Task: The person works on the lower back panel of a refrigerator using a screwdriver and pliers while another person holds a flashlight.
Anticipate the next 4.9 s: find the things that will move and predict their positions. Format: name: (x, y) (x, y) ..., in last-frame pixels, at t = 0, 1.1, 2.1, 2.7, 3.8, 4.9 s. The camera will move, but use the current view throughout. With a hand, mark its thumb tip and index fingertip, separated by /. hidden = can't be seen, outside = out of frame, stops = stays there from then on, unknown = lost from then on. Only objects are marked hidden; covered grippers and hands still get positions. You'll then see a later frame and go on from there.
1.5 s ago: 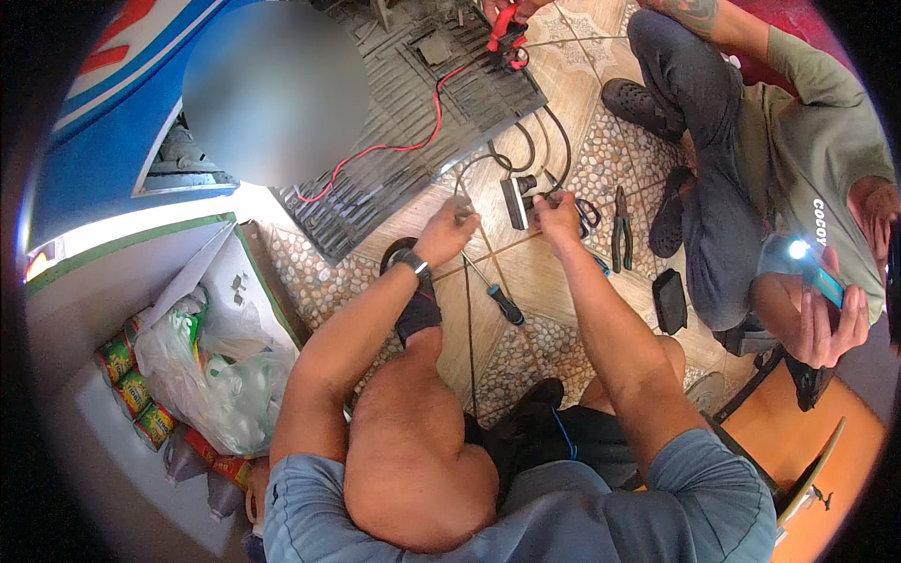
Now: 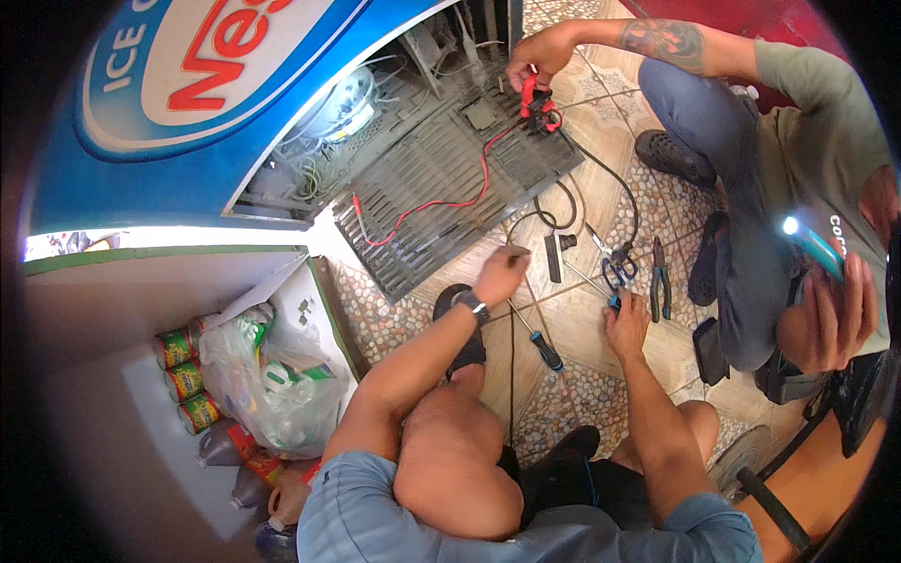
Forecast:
pliers with teal and black handles: (659, 279) (659, 279) (659, 279) (657, 280) (652, 293) (521, 89)
screwdriver with blue and black handle: (610, 297) (613, 307) (611, 309) (615, 320) stops
bundle of white wires: (469, 49) (469, 49) (473, 52) (467, 31) stops
left hand: (525, 257)/(524, 251) (619, 224)/(606, 210) (486, 70)/(476, 66) (497, 49)/(473, 33) (492, 47)/(474, 39) (497, 50)/(484, 47)
right hand: (611, 309)/(625, 290) (607, 320)/(624, 302) (606, 331)/(631, 317) (643, 316)/(670, 302) (642, 307)/(650, 305) (517, 125)/(523, 116)

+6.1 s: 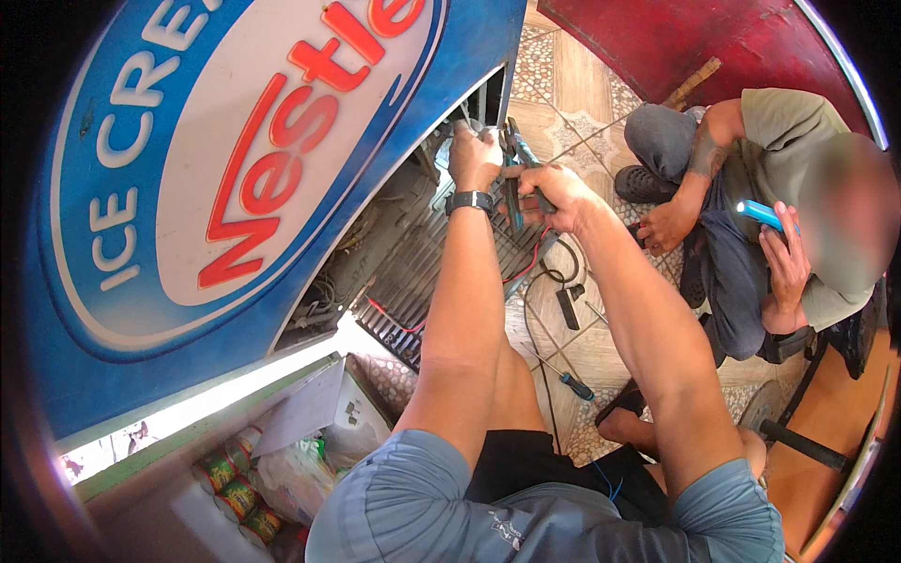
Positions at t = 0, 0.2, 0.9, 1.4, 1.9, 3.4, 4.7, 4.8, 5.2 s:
right hand: (523, 192)/(503, 177) (523, 184)/(500, 174) (510, 163)/(500, 170) (506, 167)/(504, 174) (507, 172)/(508, 178) (502, 188)/(505, 192) (508, 186)/(511, 186) stops

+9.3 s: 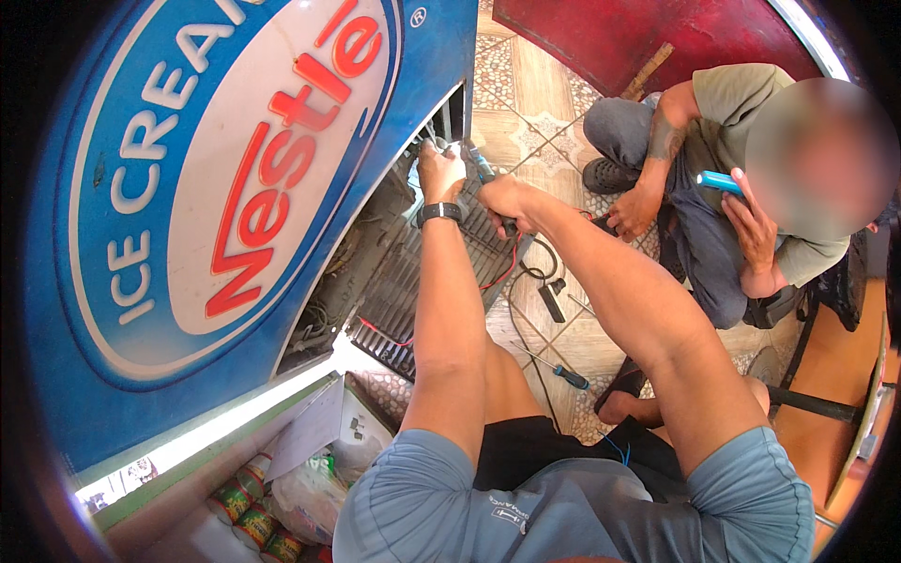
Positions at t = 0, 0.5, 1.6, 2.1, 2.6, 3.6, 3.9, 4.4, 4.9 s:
pliers with teal and black handles: (487, 176) (488, 173) (593, 322) (593, 331) (596, 324) (581, 318) (581, 314) (577, 326) (596, 361)
bundle of white wires: (441, 144) (432, 140) (427, 139) (423, 136) (432, 128) (423, 142) stops
left hand: (454, 147)/(443, 145) (452, 143)/(442, 144) (431, 125)/(411, 119) (429, 125)/(402, 115) (437, 127)/(416, 120) (492, 174)/(485, 163) (559, 232)/(550, 220) (599, 348)/(585, 319) (518, 394)/(485, 370)
right hand: (486, 199)/(488, 207) (481, 197)/(483, 199) (592, 349)/(599, 324) (594, 357)/(601, 334) (594, 350)/(603, 327) (571, 344)/(593, 318) (567, 341)/(589, 316) (564, 354)/(584, 330) (550, 343)/(545, 324)

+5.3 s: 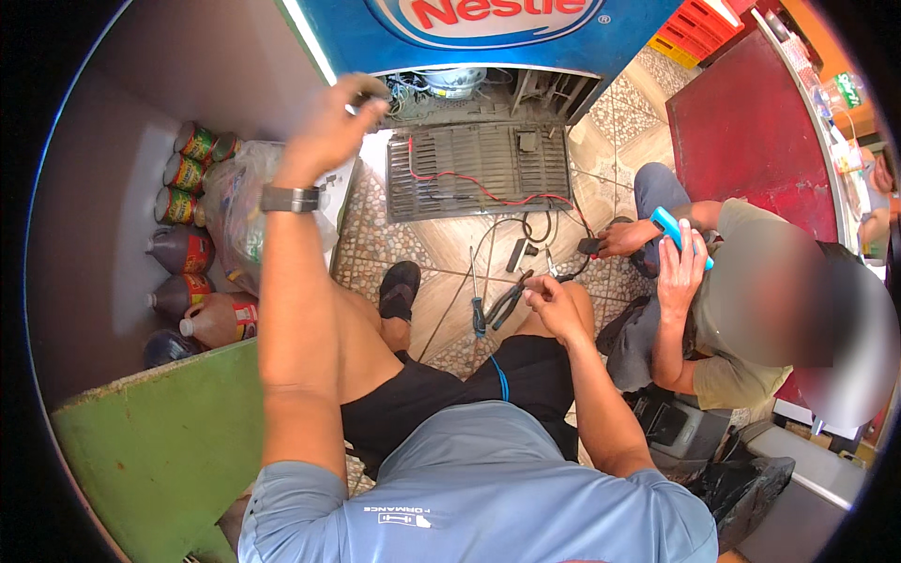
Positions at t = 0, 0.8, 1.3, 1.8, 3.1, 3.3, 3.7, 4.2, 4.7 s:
pliers with teal and black handles: (507, 300) (507, 300) (507, 300) (507, 300) (558, 135) (557, 128) (560, 122) (553, 120) (562, 120)
left hand: (385, 107)/(382, 93) (226, 179)/(228, 29) (537, 287)/(549, 270) (568, 189)/(575, 174) (537, 218)/(545, 200) (533, 215)/(539, 199) (536, 214)/(542, 201) (529, 220)/(535, 206) (535, 223)/(541, 207)
right hand: (526, 293)/(526, 284) (523, 290)/(522, 281) (529, 285)/(526, 278) (535, 273)/(542, 275) (554, 136)/(554, 133) (554, 129)/(556, 127) (549, 127)/(552, 126) (545, 126)/(549, 127) (550, 131)/(558, 128)

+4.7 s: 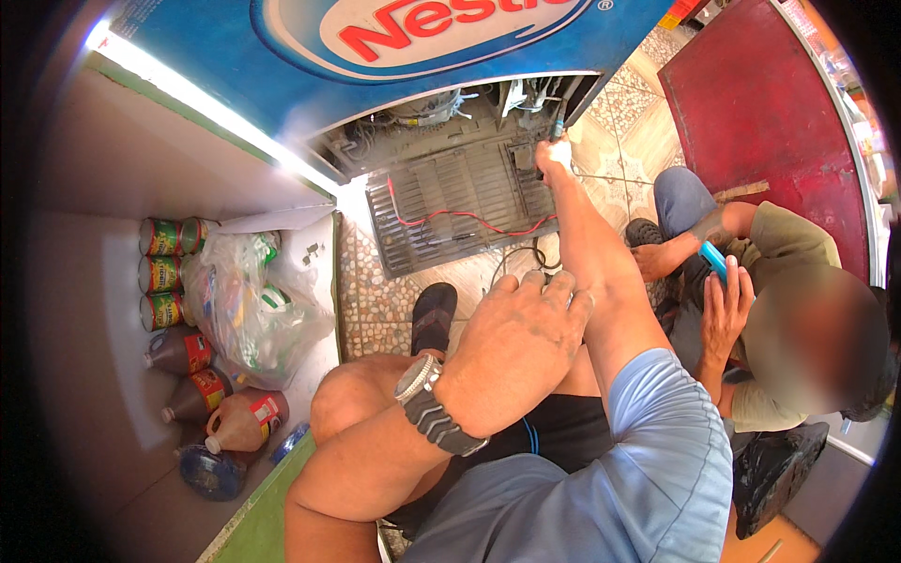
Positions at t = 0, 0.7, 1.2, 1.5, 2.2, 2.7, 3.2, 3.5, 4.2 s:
pliers with teal and black handles: (556, 129) (575, 126) (556, 133) (554, 133) (555, 139) (548, 227) (536, 314) (528, 359) (532, 342)
left hand: (565, 331)/(569, 305) (569, 337)/(570, 308) (564, 332)/(568, 299) (565, 331)/(566, 299) (574, 328)/(576, 299) (606, 332)/(606, 310) (607, 330)/(603, 313) (596, 298)/(595, 283) (589, 261)/(587, 225)
right hand: (542, 142)/(549, 135) (540, 142)/(545, 135) (537, 143)/(544, 134) (535, 143)/(543, 135) (541, 147)/(547, 140) (524, 311)/(529, 306) (518, 325)/(526, 320) (518, 328)/(524, 317) (618, 407)/(619, 395)

